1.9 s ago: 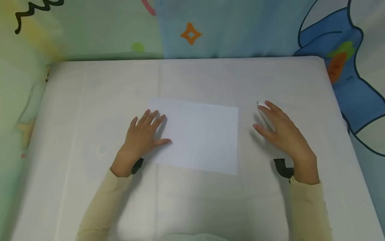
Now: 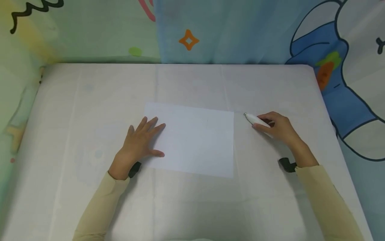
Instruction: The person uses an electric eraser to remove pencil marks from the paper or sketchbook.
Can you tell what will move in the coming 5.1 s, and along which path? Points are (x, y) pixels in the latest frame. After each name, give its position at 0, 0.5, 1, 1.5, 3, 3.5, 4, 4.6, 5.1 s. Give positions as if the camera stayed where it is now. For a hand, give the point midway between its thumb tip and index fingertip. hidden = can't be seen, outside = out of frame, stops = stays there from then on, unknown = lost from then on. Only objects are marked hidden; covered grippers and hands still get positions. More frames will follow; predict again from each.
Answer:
white electric eraser: (258, 122) (258, 130) (258, 130) (247, 125) (225, 116) stops
right hand: (264, 121) (263, 125) (262, 126) (252, 124) (232, 114) stops

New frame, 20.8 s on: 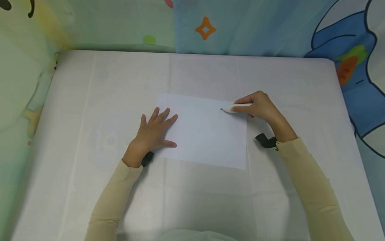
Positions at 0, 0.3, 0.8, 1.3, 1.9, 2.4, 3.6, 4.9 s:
white electric eraser: (237, 108) (237, 108) (238, 108) (237, 110) (237, 113) (236, 116) (235, 117) hidden
right hand: (243, 108) (243, 109) (243, 109) (243, 110) (243, 112) (242, 116) (241, 117) unknown

